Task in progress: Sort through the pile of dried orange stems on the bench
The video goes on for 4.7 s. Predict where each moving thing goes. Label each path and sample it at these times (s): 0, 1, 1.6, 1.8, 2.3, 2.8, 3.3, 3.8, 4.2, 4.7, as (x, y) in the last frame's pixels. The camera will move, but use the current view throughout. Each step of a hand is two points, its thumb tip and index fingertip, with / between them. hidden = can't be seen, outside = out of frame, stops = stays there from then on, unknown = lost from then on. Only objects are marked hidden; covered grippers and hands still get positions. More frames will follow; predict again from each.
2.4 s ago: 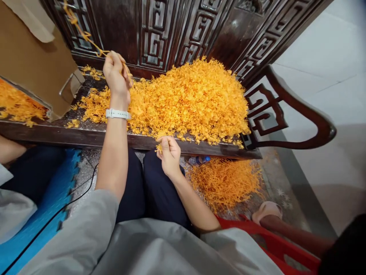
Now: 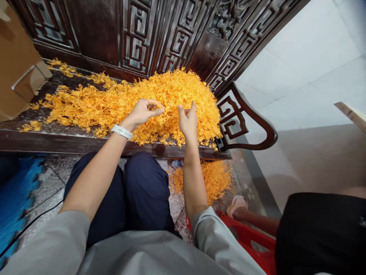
long branching orange stem: (156, 109) (158, 106) (137, 109) (137, 98) (144, 98) (150, 99) (155, 101) (143, 97) (152, 101) (140, 96)
left hand: (167, 113)/(163, 111) (163, 104)/(158, 105) (150, 103)/(145, 104) (148, 95)/(143, 95) (152, 97)/(150, 94) (156, 97)/(155, 95) (162, 102)/(160, 99) (155, 94)/(150, 102) (160, 109)/(155, 91) (152, 99)/(144, 91)
right hand: (180, 106)/(184, 104) (206, 103)/(217, 90) (155, 130)/(159, 139) (176, 121)/(174, 132) (176, 116)/(177, 129) (177, 113)/(176, 124) (179, 109)/(177, 120) (155, 152)/(153, 161) (250, 152)/(248, 152) (247, 171)/(250, 164)

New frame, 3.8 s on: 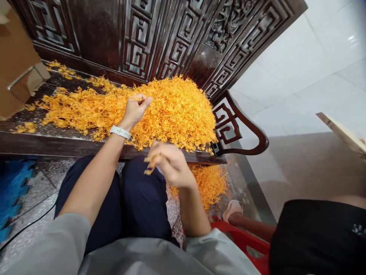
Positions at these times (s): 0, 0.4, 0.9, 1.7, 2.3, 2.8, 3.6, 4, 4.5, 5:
long branching orange stem: (143, 101) (151, 105) (139, 100) (149, 98) (151, 104) (142, 94) (136, 94) (152, 99) (134, 95) (156, 112)
left hand: (155, 99)/(150, 106) (159, 113)/(155, 96) (151, 103)/(144, 95) (161, 103)/(153, 94) (163, 111)/(157, 112) (154, 98)/(149, 102) (144, 90)/(140, 95) (165, 104)/(158, 107) (143, 94)/(138, 98) (165, 110)/(158, 114)
right hand: (156, 156)/(154, 164) (245, 157)/(243, 156) (242, 175)/(244, 168) (147, 127)/(150, 126) (159, 124)/(164, 138) (207, 121)/(181, 127) (182, 154)/(163, 157) (158, 125)/(157, 126) (167, 207)/(158, 212) (157, 124)/(157, 133)

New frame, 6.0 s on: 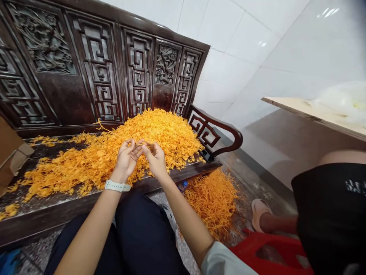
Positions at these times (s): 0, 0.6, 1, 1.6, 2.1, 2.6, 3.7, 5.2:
long branching orange stem: (129, 143) (131, 155) (125, 147) (118, 147) (133, 143) (122, 140) (132, 146) (144, 154)
left hand: (136, 141)/(132, 142) (130, 147)/(123, 143) (126, 138)/(122, 137) (122, 142)/(115, 133) (133, 139)/(127, 134) (127, 137)/(118, 135) (136, 144)/(128, 138) (143, 158)/(143, 155)
right hand: (143, 147)/(145, 145) (131, 179)/(138, 188) (138, 166)/(141, 158) (118, 215)/(126, 216) (143, 146)/(143, 144) (150, 167)/(141, 166) (150, 148)/(148, 150) (154, 160)/(155, 154)

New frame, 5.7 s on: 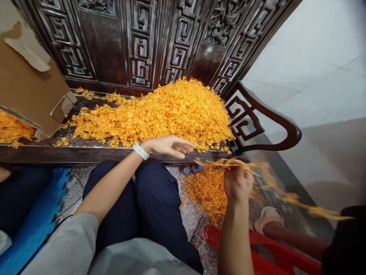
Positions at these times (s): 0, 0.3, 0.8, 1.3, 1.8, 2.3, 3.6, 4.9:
orange stem with flower clusters: hidden hidden hidden hidden hidden (145, 115) (153, 123) (147, 139)
left hand: (182, 156)/(194, 148) (142, 127)/(141, 119) (143, 99)/(145, 100) (164, 115)/(161, 110) (142, 116)/(150, 102) (140, 118)/(148, 111) unknown
right hand: (237, 165)/(229, 164) (226, 183)/(230, 188) (166, 129)/(171, 118) (171, 105)/(170, 114) (192, 114)/(188, 120) (191, 128)/(189, 134) (155, 127)/(158, 128) (155, 150)/(158, 156)

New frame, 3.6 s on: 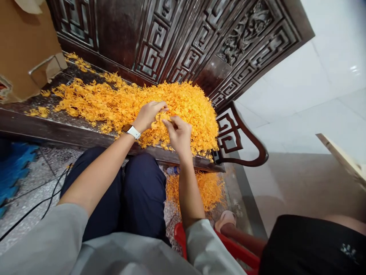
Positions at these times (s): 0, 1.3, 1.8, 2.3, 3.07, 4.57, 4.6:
orange stem with flower clusters: (162, 117) (151, 132) (139, 92) (157, 116) (162, 120) hidden hidden
right hand: (164, 122)/(165, 124) (164, 145)/(164, 152) (227, 159)/(221, 158) (170, 126)/(177, 107) (171, 125)/(169, 136) (155, 181)/(148, 189) (168, 170)/(164, 175)

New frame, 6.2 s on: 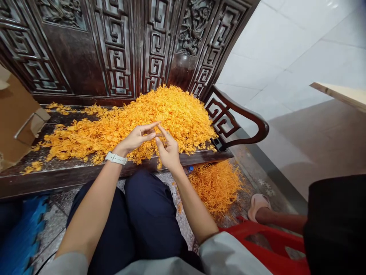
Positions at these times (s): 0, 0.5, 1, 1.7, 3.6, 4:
orange stem with flower clusters: (156, 136) (157, 139) (161, 131) (130, 128) (151, 150) (154, 156)
left hand: (157, 136)/(161, 124) (161, 128)/(161, 121) (165, 130)/(162, 131) (132, 117)/(126, 112) (161, 131)/(146, 145) (159, 138)/(141, 142)
right hand: (156, 138)/(156, 127) (147, 151)/(147, 146) (161, 134)/(160, 137) (123, 214)/(110, 208) (183, 89)/(181, 96) (151, 114)/(152, 125)

